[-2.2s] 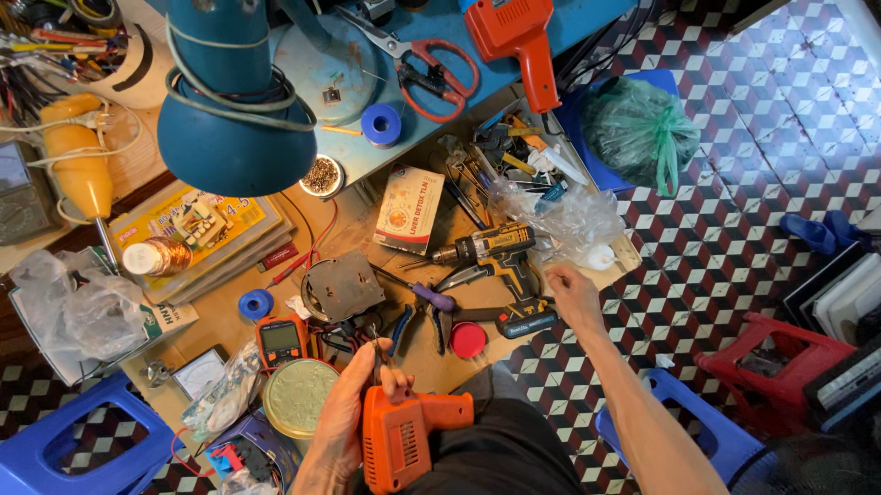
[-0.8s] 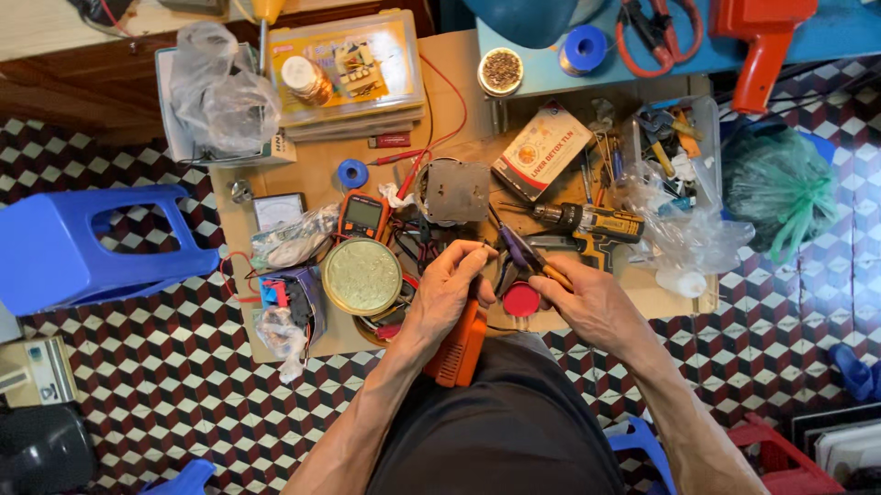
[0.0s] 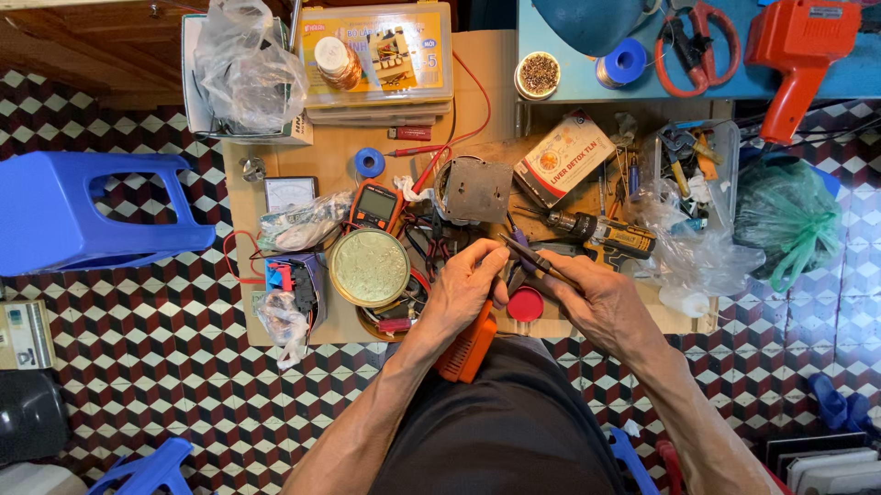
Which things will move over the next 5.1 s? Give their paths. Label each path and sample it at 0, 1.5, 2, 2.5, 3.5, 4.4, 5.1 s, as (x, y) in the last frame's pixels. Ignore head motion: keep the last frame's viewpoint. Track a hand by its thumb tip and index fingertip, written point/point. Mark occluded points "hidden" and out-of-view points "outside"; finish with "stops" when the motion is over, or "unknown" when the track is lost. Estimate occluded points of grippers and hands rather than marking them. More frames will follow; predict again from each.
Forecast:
orange soldering gun: (468, 341) (467, 339) (467, 338) (472, 344) (492, 346) stops
yellow-handled long-nose pliers: (548, 269) (544, 272) (534, 266) (530, 267) (547, 261) (549, 267) (550, 268)
left hand: (502, 250)/(511, 259) (500, 271)/(507, 260) (493, 263)/(503, 255) (490, 265)/(504, 255) (518, 264)/(522, 245) (516, 259)/(523, 250) (517, 260)/(528, 253)
right hand: (550, 285)/(540, 253) (534, 281)/(533, 279) (521, 275)/(520, 269) (515, 275)/(513, 266) (536, 270)/(526, 256) stops

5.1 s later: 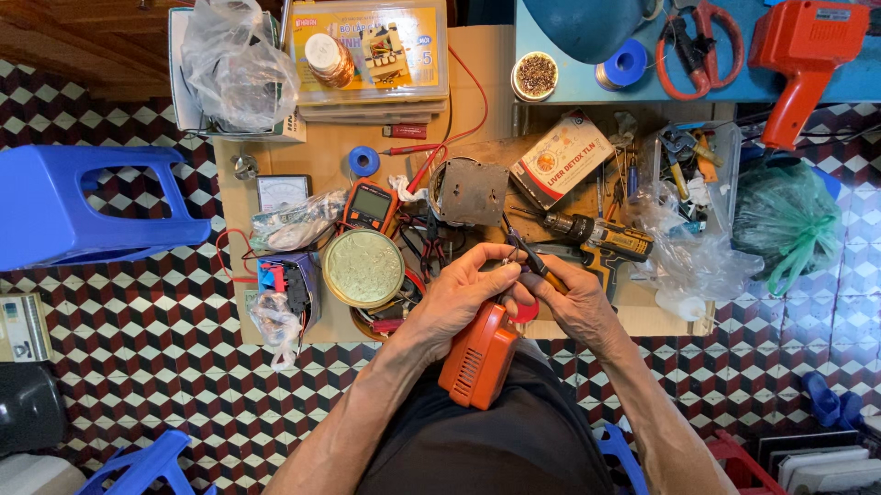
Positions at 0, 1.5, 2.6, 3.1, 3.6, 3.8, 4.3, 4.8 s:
orange soldering gun: (480, 353) (491, 384) (489, 378) (482, 362) (473, 357) (470, 357) (473, 357) (480, 363)
yellow-handled long-nose pliers: (545, 274) (542, 271) (511, 265) (550, 257) (552, 278) (554, 279) (558, 279) (567, 273)
left hand: (511, 268)/(522, 259) (507, 283)/(532, 274) (483, 273)/(509, 271) (494, 271)/(510, 263) (498, 281)/(511, 250) (497, 283)/(508, 259) (502, 285)/(512, 267) (515, 286)/(521, 263)
right hand: (529, 279)/(519, 260) (515, 282)/(519, 274) (479, 276)/(488, 271) (530, 265)/(515, 258) (550, 296)/(539, 286) (549, 297)/(544, 286) (557, 298)/(549, 274) (567, 291)/(575, 286)

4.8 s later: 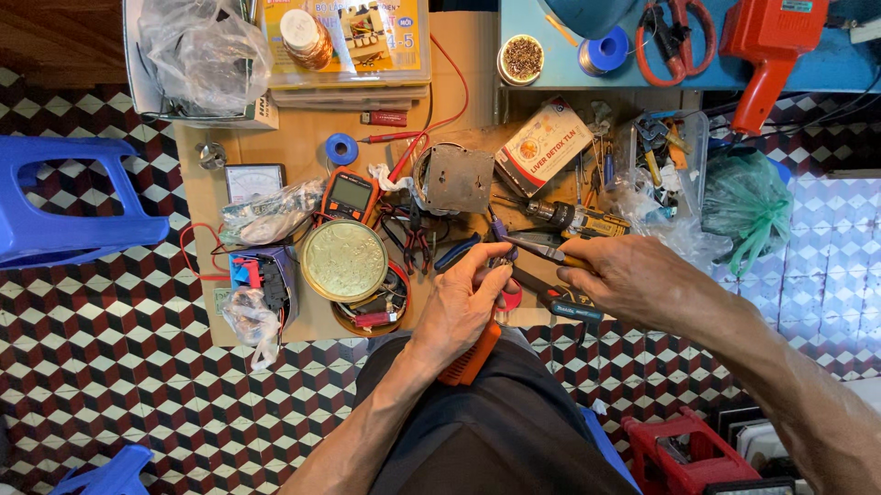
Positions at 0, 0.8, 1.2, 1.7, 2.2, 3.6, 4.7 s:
yellow-handled long-nose pliers: (557, 256) (560, 254) (560, 254) (559, 256) (544, 256) (531, 257) (551, 257)
left hand: (507, 270)/(511, 248) (509, 270)/(514, 247) (507, 269)/(512, 246) (505, 271)/(515, 251) (490, 261)/(506, 247) (492, 255)/(510, 252) (502, 257)/(514, 255)
right hand: (559, 273)/(565, 268) (569, 272)/(571, 266) (559, 271)/(569, 273) (548, 274)/(567, 277) (537, 271)/(541, 277) (519, 267)/(503, 262) (550, 274)/(530, 245)

